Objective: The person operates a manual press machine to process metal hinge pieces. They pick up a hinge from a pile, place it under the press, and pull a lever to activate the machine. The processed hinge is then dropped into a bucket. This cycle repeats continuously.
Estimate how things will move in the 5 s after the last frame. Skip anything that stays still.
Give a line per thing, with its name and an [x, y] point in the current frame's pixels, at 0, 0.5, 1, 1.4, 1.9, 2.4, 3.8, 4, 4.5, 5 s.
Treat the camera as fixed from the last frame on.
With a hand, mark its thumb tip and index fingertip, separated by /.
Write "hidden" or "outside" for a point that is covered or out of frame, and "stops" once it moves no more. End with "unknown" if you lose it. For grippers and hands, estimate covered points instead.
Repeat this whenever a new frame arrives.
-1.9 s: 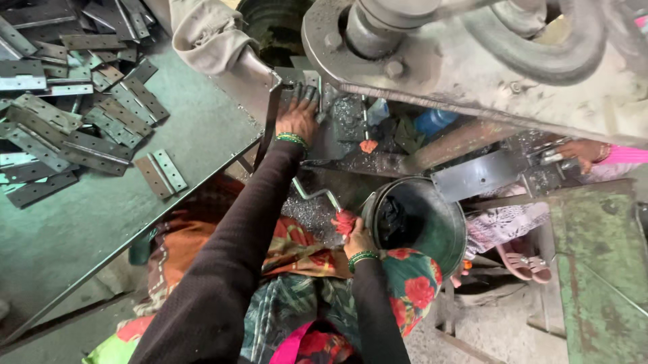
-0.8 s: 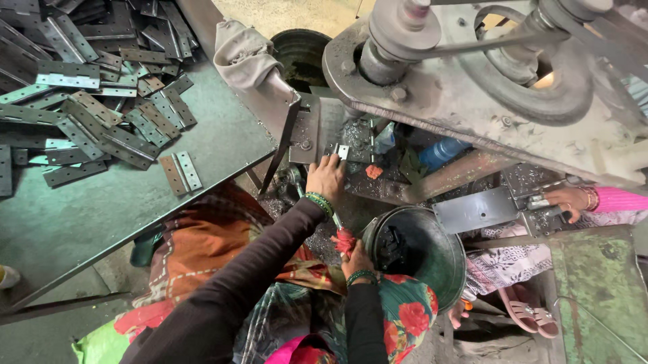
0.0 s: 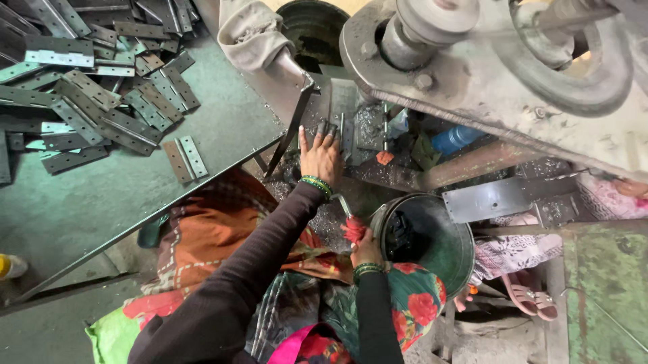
steel hinge: [339, 133] [341, 122] [341, 111] [341, 106] [339, 103] hidden hidden hidden hidden hidden
steel hinge with one brownish leaf: [185, 160] [185, 160] [185, 160] [185, 160] [185, 160] [185, 160] [312, 144] [332, 149] [330, 145] [317, 142]
left hand: [338, 155]/[338, 134] [335, 144]/[337, 130] [338, 137]/[336, 117] [334, 134]/[336, 117] [336, 135]/[338, 122] [286, 176]/[290, 160] [297, 151]/[293, 152] [314, 154]/[312, 153] [310, 156]/[307, 156] [306, 152]/[308, 150]

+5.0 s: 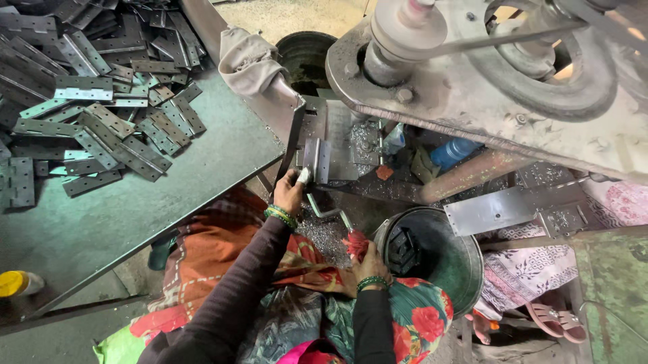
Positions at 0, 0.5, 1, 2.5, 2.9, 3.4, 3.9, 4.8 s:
metal lever with red cloth-wrapped grip: [346, 222] [346, 224] [349, 223] [358, 217] [356, 218] [354, 225] [352, 225] [356, 221]
steel hinge with one brownish leaf: [317, 161] [311, 170] [336, 166] [342, 145] [343, 144] [342, 142] [342, 139] [341, 126]
left hand: [308, 171]/[310, 170] [307, 182]/[311, 177] [323, 197]/[318, 186] [339, 162]/[339, 149] [338, 163]/[339, 144] [339, 164]/[339, 144] [336, 162]/[336, 145] [338, 142]/[341, 124]
right hand: [353, 256]/[369, 241] [352, 257]/[368, 241] [353, 256]/[368, 240] [362, 247]/[383, 233] [359, 248]/[380, 232] [354, 247]/[377, 235] [350, 249]/[371, 236] [361, 254]/[380, 236]

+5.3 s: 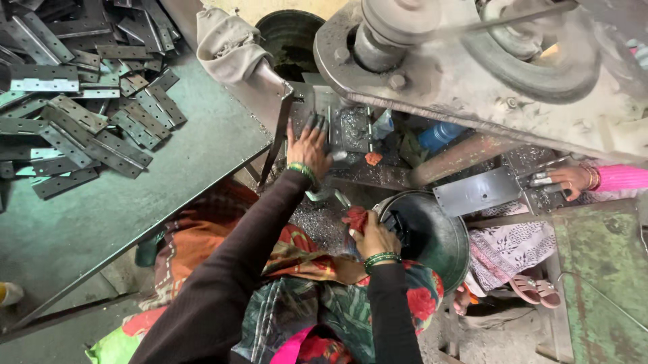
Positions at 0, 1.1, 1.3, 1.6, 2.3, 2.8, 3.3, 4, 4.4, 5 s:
metal lever with red cloth-wrapped grip: [344, 201] [338, 210] [345, 201] [341, 214] [344, 210] [344, 212] [341, 212] [342, 212] [348, 201] [349, 192]
steel hinge with one brownish leaf: [327, 123] [332, 151] [325, 141] [326, 139] stops
left hand: [333, 155]/[322, 128] [320, 160]/[326, 141] [321, 163]/[318, 150] [325, 156]/[324, 136] stops
right hand: [354, 232]/[373, 214] [344, 241]/[361, 224] [356, 238]/[373, 222] [349, 244]/[365, 225] [350, 238]/[369, 223] [344, 239]/[366, 224] [342, 238]/[364, 224] [342, 234]/[363, 223] [351, 226]/[375, 216] [356, 217]/[378, 207]

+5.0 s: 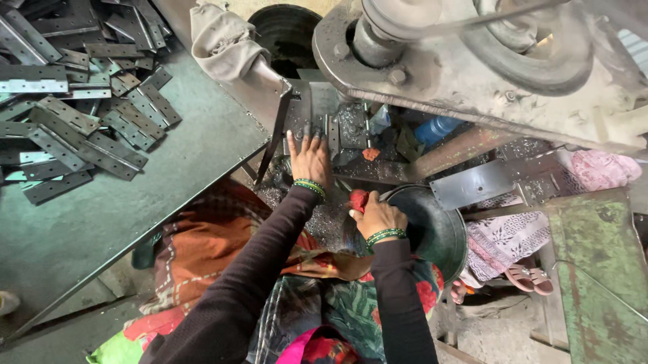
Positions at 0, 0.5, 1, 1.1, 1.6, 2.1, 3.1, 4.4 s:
metal lever with red cloth-wrapped grip: [346, 188] [343, 204] [339, 210] [340, 210] [344, 199] [347, 189] [340, 209] [342, 206]
steel hinge with one brownish leaf: [326, 134] [325, 129] [325, 126] [325, 125] [323, 114] stops
left hand: [324, 155]/[324, 135] [328, 150]/[324, 131] [324, 151]/[321, 127] [324, 148]/[322, 130] [318, 126]/[321, 114] [318, 137]/[320, 126] stops
right hand: [354, 213]/[376, 203] [347, 229]/[370, 217] [342, 236]/[361, 227] [341, 238]/[360, 228] [348, 222]/[370, 217] [355, 209]/[378, 203] [342, 233]/[363, 225] [346, 228]/[368, 221]

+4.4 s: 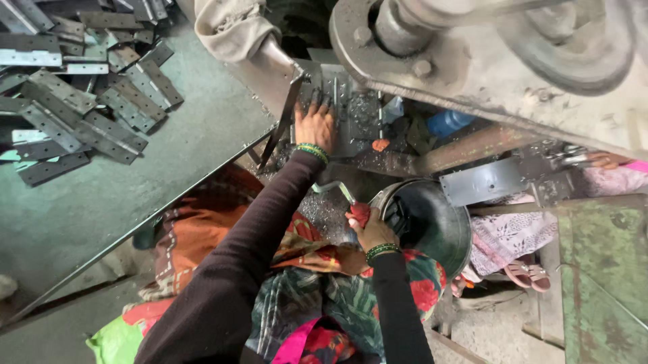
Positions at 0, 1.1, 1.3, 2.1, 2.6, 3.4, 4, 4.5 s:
metal lever with red cloth-wrapped grip: [347, 194] [352, 174] [352, 176] [337, 191] [338, 196] [339, 191] [346, 195] [343, 197]
steel hinge with one brownish leaf: [334, 97] [334, 123] [331, 130] [320, 153] [296, 135] [330, 127] [332, 103] [334, 98]
left hand: [327, 119]/[330, 105] [331, 146]/[328, 118] [328, 160]/[327, 128] [306, 166]/[310, 161] [285, 144]/[288, 140] [318, 163]/[314, 151] [329, 120]/[329, 103] [329, 116]/[331, 99]
right hand: [351, 217]/[373, 211] [355, 193]/[379, 186] [357, 196]/[381, 193] [341, 217]/[357, 206] [343, 222]/[360, 209] [343, 218]/[359, 208] [348, 220]/[370, 212] [348, 223]/[368, 216]

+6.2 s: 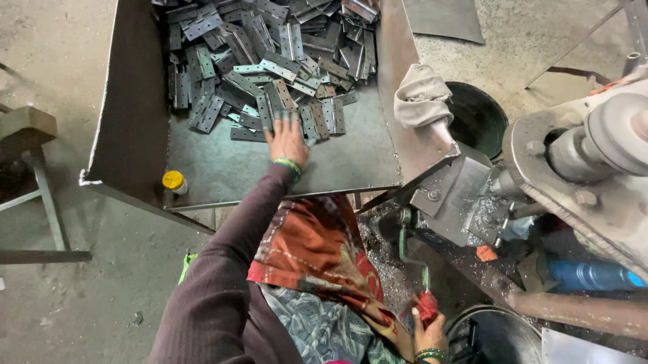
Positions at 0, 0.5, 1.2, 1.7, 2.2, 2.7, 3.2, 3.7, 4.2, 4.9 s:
steel hinge: [265, 111] [259, 116] [367, 172] [431, 204] [452, 209] [453, 211] [459, 213] [460, 212] [462, 209] [465, 206]
steel hinge: [296, 140] [268, 137] [276, 160] stops
left hand: [310, 148]/[304, 122] [306, 144]/[295, 120] [366, 177]/[359, 149] [426, 216]/[415, 178] [442, 237]/[449, 208] [450, 231]/[450, 208] [449, 239]/[448, 212] [439, 229]/[447, 214] [437, 226]/[447, 211] [439, 222]/[449, 209]

